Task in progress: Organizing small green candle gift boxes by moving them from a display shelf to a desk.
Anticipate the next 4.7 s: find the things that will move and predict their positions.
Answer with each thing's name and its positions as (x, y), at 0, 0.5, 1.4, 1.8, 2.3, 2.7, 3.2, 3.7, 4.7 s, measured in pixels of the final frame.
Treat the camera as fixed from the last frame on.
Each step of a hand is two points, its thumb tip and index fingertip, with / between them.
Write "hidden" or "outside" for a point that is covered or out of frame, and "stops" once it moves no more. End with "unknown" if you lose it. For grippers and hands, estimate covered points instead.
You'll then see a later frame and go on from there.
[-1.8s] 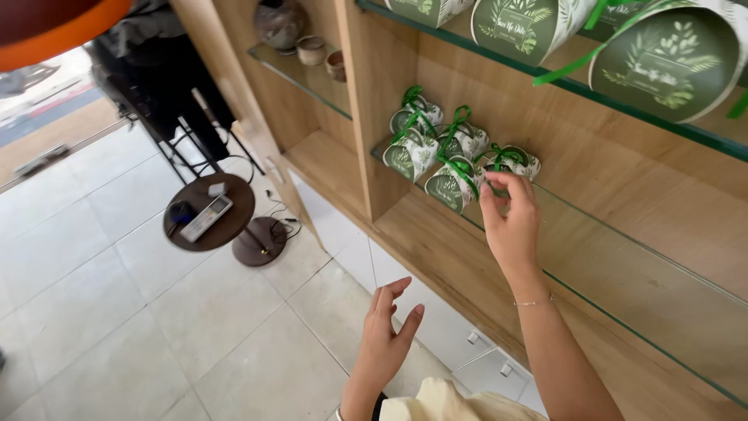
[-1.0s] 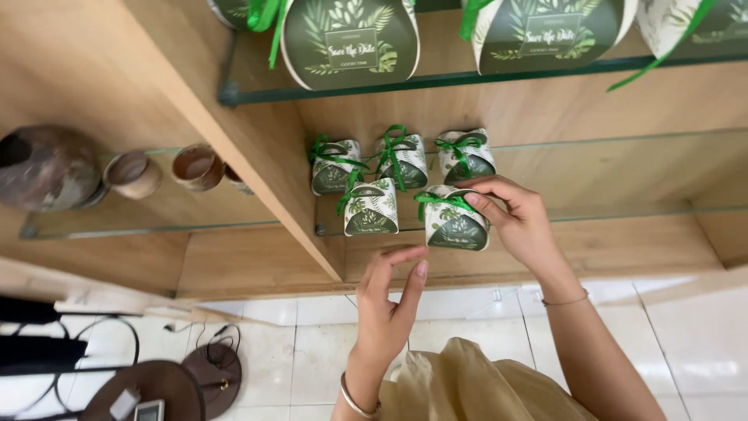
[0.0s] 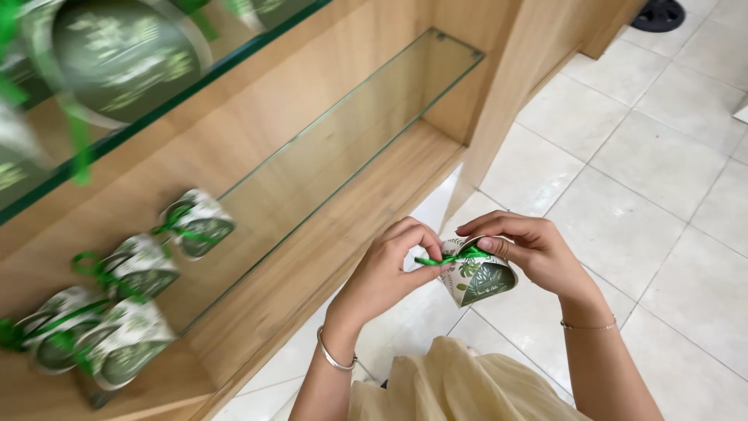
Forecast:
small green leaf-print gift box with ribbon: (477, 271) (669, 207) outside outside outside outside outside outside outside
left hand: (444, 271)/(433, 262) (648, 192)/(648, 183) outside outside outside outside outside outside outside
right hand: (481, 240)/(468, 238) (689, 181)/(669, 177) outside outside outside outside outside outside outside

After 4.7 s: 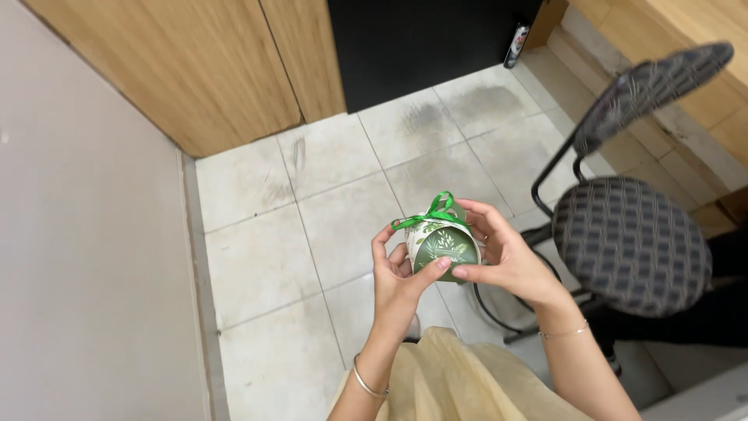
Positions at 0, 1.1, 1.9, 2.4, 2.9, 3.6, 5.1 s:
small green leaf-print gift box with ribbon: (443, 246) outside outside outside outside outside outside
left hand: (443, 262)/(400, 223) (504, 1)/outside outside outside outside outside outside
right hand: (454, 275)/(454, 203) (532, 4)/(538, 4) outside outside outside outside outside

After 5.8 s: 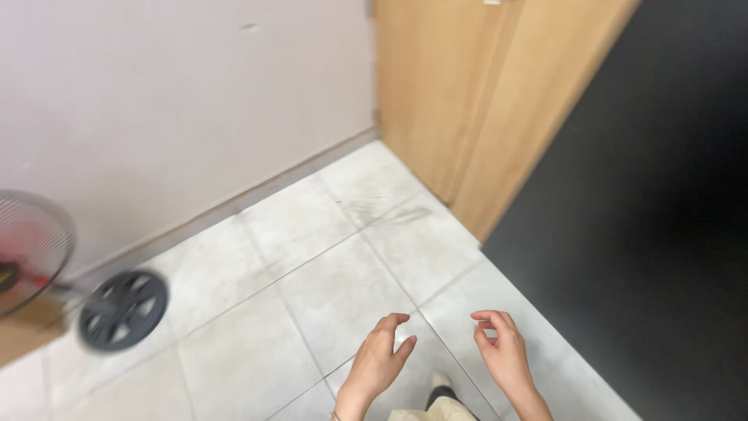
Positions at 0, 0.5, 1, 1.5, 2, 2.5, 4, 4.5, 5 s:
left hand: (413, 338)/(405, 320) (280, 268)/(269, 264) (175, 307)/(163, 316) outside outside outside outside unknown
right hand: (478, 328)/(473, 317) (320, 239)/(316, 237) (199, 264)/(195, 267) (15, 316)/(11, 319) outside outside outside outside unknown

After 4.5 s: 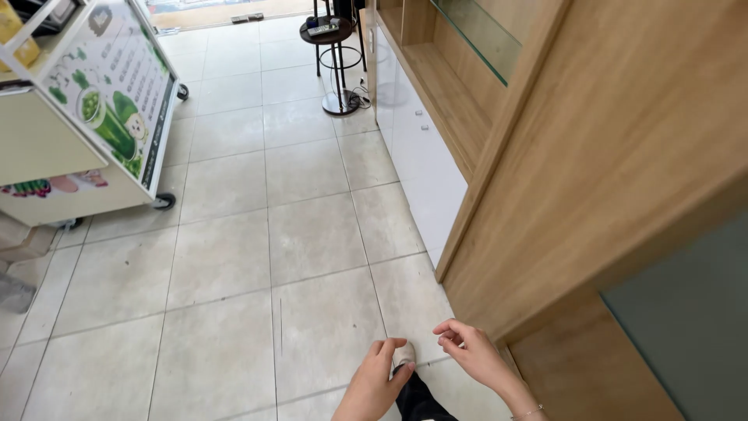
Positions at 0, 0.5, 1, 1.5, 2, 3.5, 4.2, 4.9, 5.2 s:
left hand: (412, 366)/(402, 343) (382, 193)/(377, 188) (352, 92)/(353, 90) (379, 37)/(383, 39) (393, 23)/(400, 25) outside outside outside outside
right hand: (440, 338)/(438, 334) (411, 169)/(409, 169) (391, 73)/(391, 74) outside outside outside outside outside/(420, 7) outside

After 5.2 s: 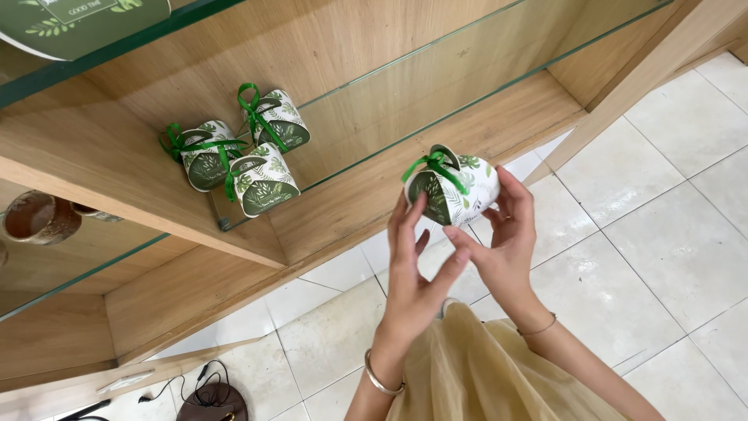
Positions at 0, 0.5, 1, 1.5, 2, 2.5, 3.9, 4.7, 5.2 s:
small green leaf-print gift box with ribbon: (451, 188) (448, 211) (609, 194) outside outside outside outside outside outside
left hand: (464, 251)/(420, 192) (453, 245)/(423, 196) (598, 221)/(568, 179) outside outside outside outside outside outside
right hand: (447, 231)/(492, 171) (446, 275)/(485, 234) (626, 236)/(687, 206) outside outside outside outside outside outside

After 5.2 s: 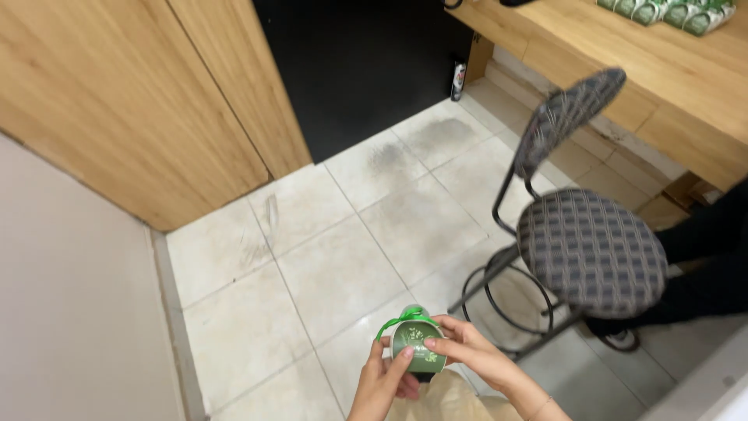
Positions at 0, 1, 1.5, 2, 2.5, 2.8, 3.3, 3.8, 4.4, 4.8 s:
small green leaf-print gift box with ribbon: (417, 344) (452, 58) (542, 11) outside (674, 2) (686, 15) (679, 21) (682, 17) outside outside
left hand: (407, 350)/(396, 341) (444, 59)/(444, 71) (534, 10)/(533, 21) (600, 4)/(603, 7) (639, 15)/(645, 16) (613, 35)/(614, 39) (600, 42)/(598, 47) (609, 36)/(608, 39) (589, 40)/(585, 42) (526, 41)/(521, 45)
right hand: (429, 341)/(420, 330) (460, 57)/(461, 65) (552, 11)/(554, 19) (616, 3)/outside (658, 23)/(687, 12) (676, 31)/(700, 19) (674, 35)/(692, 23) (672, 35)/(695, 17) (608, 43)/(610, 32) (554, 35)/(551, 30)

